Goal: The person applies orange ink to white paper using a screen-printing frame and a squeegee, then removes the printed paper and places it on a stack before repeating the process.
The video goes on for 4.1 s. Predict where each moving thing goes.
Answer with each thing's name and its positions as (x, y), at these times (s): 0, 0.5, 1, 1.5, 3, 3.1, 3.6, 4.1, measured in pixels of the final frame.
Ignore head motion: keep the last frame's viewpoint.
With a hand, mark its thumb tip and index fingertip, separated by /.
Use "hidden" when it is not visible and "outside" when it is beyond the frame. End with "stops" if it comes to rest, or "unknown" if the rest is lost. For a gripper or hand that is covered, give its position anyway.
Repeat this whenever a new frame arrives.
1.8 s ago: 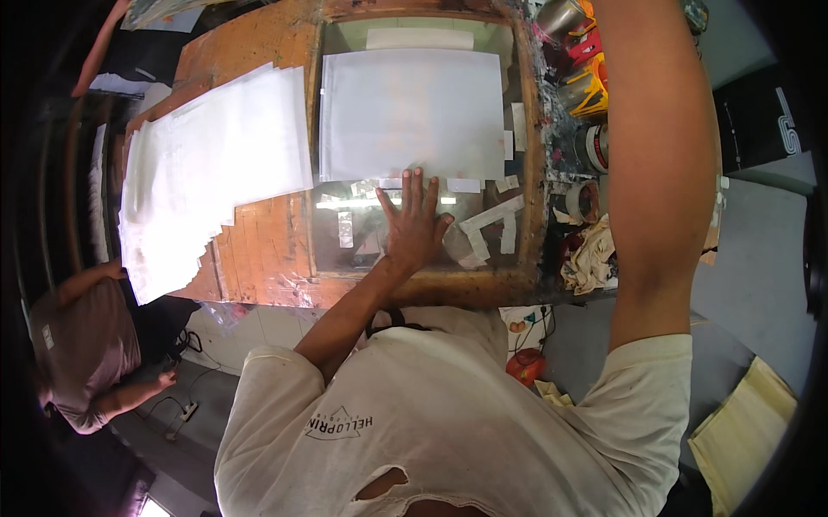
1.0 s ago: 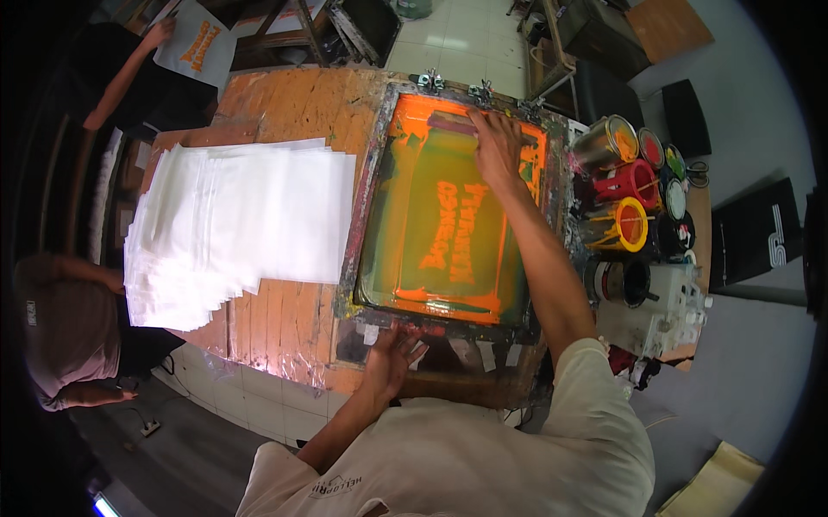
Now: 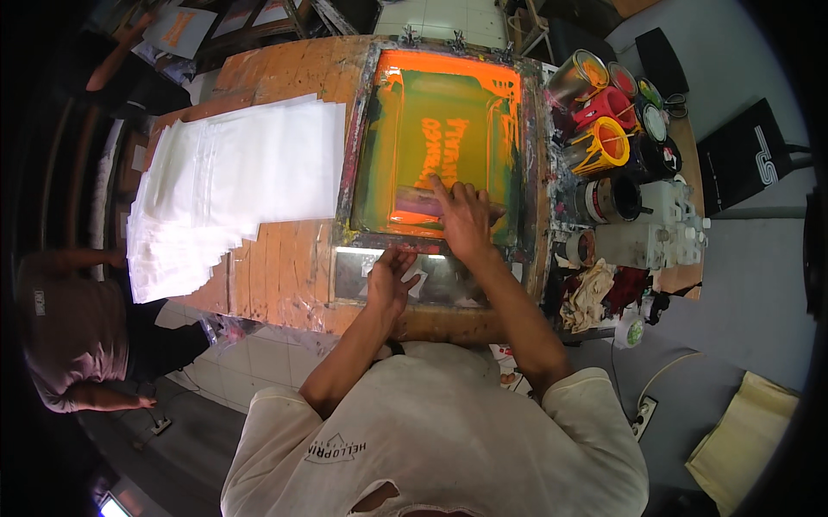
screen-printing frame with green mesh and orange ink: (440, 149) (441, 145) (437, 146) (435, 145) (474, 11) (456, 5) (461, 16) (440, 26)
wooden squeegee: (446, 206) (442, 180) (450, 86) (449, 95) hidden hidden outside outside
white paper sheet: hidden hidden hidden hidden (358, 144) (319, 144) (225, 145) (225, 145)
left hand: (391, 244)/(403, 248) (389, 246)/(402, 250) (388, 251)/(402, 260) (393, 249)/(400, 258) (281, 149)/(275, 157) (247, 153)/(238, 157) (337, 210)/(321, 206) (317, 183)/(312, 184)
right hand: (448, 209)/(436, 176) (443, 184)/(428, 156) (449, 95)/(442, 64) (456, 103)/(435, 77) outside outside outside outside

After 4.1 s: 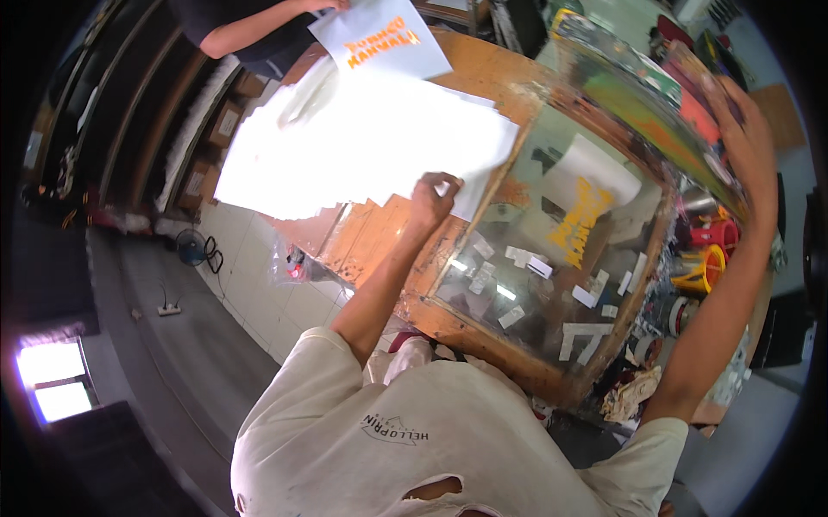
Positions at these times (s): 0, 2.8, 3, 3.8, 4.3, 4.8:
screen-printing frame with green mesh and orange ink: (647, 116) hidden (709, 181) (673, 157) (634, 197) (583, 209)
wooden squeegee: (699, 78) hidden hidden hidden (637, 202) (560, 266)
white paper sheet: (433, 145) (586, 222) (590, 224) (590, 228) (609, 267) (609, 267)
left hand: (465, 185)/(458, 183) (554, 317)/(560, 278) (550, 311)/(558, 273) (556, 309)/(564, 276) (559, 300)/(563, 258) (505, 270)/(510, 280)

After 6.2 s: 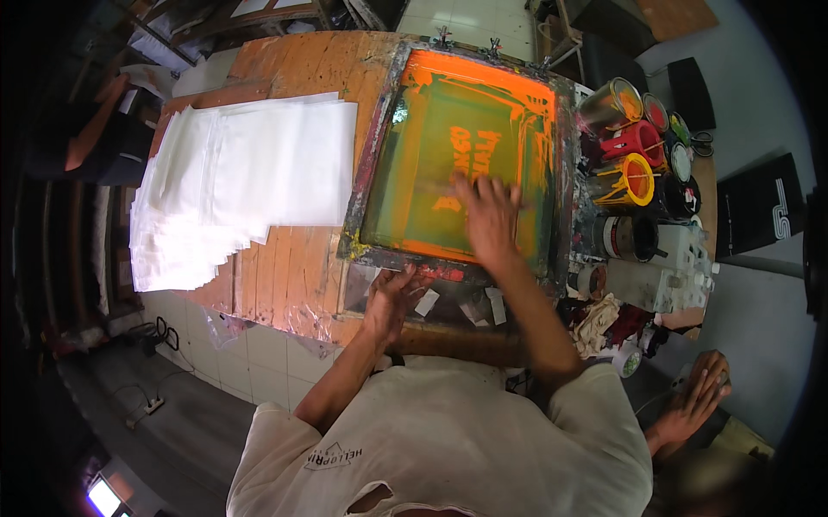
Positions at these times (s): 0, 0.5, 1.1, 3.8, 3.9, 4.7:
screen-printing frame with green mesh and orange ink: (463, 159) (477, 150) (529, 52) hidden hidden hidden
wooden squeegee: (474, 191) (489, 166) hidden hidden hidden hidden
white paper sheet: (465, 255) (465, 255) (457, 171) hidden hidden (233, 29)
left hand: (408, 264)/(410, 272) (387, 224)/(409, 220) (376, 163)/(367, 168) (522, 270)/(524, 234) (524, 271)/(525, 235) (473, 271)/(463, 233)
right hand: (478, 200)/(459, 169) (469, 175)/(496, 132) outside unknown

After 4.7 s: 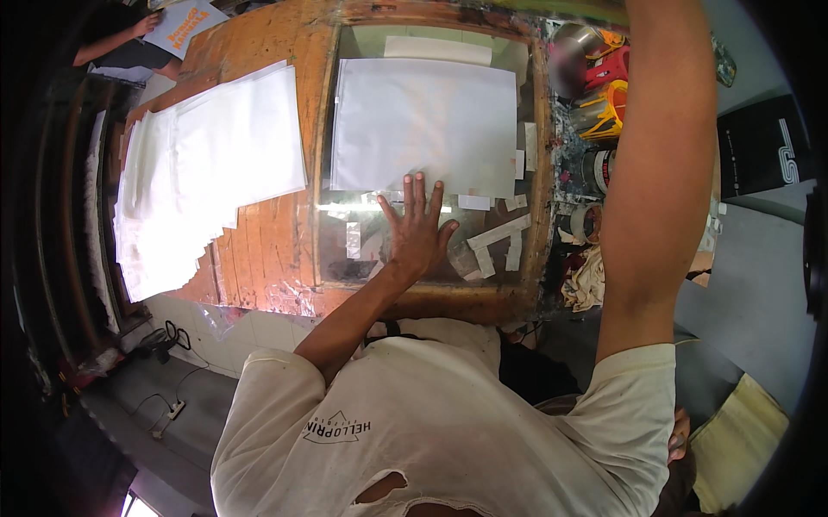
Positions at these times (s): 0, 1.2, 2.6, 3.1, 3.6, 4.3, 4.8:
screen-printing frame with green mesh and orange ink: hidden (429, 112) (423, 103) (404, 72) outside outside outside
wooden squeegee: hidden (428, 190) (441, 129) (430, 89) hidden hidden outside
white paper sheet: (424, 127) hidden hidden (416, 187) (427, 125) (412, 118) (141, 189)
left hand: (455, 222)/(438, 183) (364, 221)/(383, 225) (369, 221)/(381, 228) (315, 176)/(343, 172) (346, 131)/(334, 132) (364, 116)/(354, 118) (177, 160)/(165, 163)

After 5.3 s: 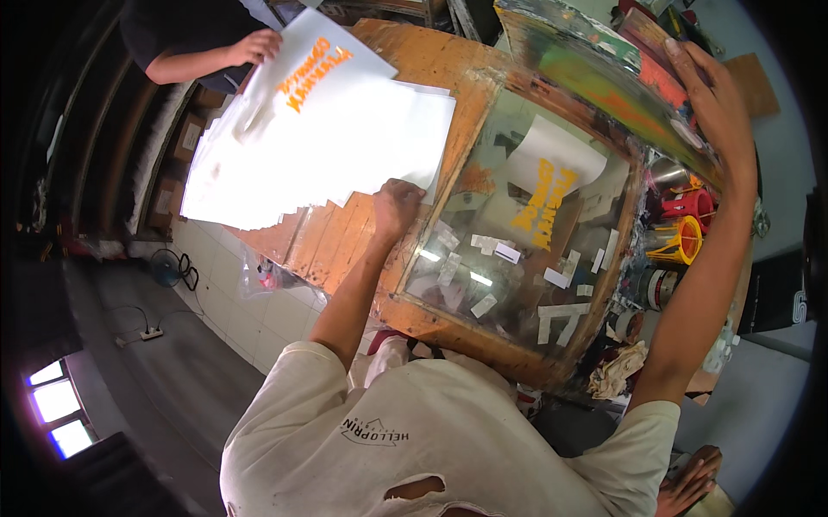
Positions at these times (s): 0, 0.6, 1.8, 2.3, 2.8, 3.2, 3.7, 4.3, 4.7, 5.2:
screen-printing frame with green mesh and orange ink: (618, 90) (634, 101) (636, 105) (638, 115) (684, 155) (628, 122) (553, 188) (547, 185) stops
wooden squeegee: (660, 45) hidden hidden hidden hidden hidden (534, 244) (546, 207) (570, 132) (571, 137)
white paper sheet: (375, 142) (467, 163) (536, 201) (538, 204) (538, 202) (545, 203) hidden hidden hidden hidden
left hand: (421, 191)/(417, 193) (511, 225)/(509, 193) (569, 301)/(581, 269) (574, 307)/(585, 273) (528, 298)/(529, 260) (526, 272)/(525, 234) (473, 251)/(478, 259) (469, 257)/(476, 269) (466, 261)/(476, 276) (472, 264)/(473, 278)
right hand: (676, 47)/(679, 54) (665, 34)/(675, 82) (689, 65)/(671, 69) (694, 71)/(676, 79) (664, 24)/(671, 73) (664, 59)/(664, 87) (528, 244)/(535, 214) (546, 212)/(544, 187) (565, 141)/(566, 114) (574, 147)/(565, 119)

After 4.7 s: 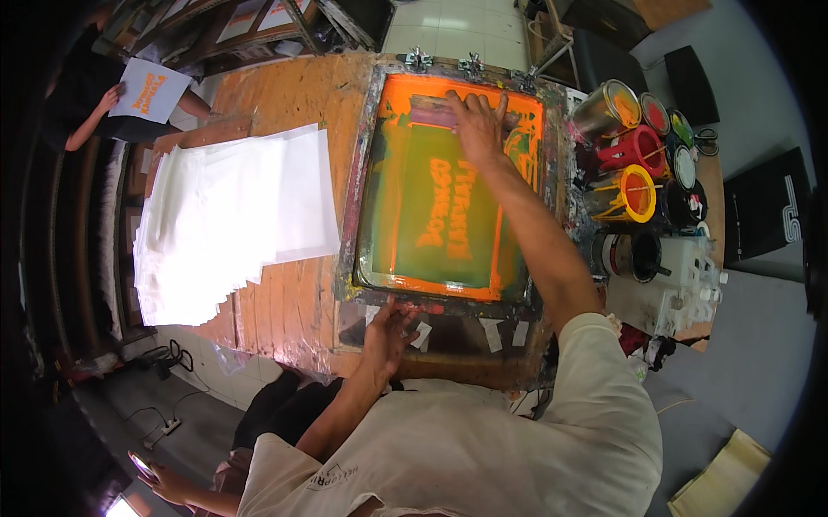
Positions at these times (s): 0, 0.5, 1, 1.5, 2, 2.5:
screen-printing frame with green mesh and orange ink: (448, 189) (445, 190) (447, 200) (432, 118) (472, 102) (505, 91)
wooden squeegee: (463, 114) (464, 120) (456, 288) hidden hidden hidden
white paper sheet: hidden hidden hidden (447, 208) (377, 183) (245, 158)
left hand: (388, 296)/(403, 309) (392, 301)/(401, 312) (388, 299)/(401, 300) (377, 197)/(348, 202) (290, 179)/(284, 185) (335, 237)/(318, 230)
right hand: (462, 125)/(451, 96) (472, 129)/(451, 103) (444, 298)/(440, 261) (474, 39)/(534, 83) unknown

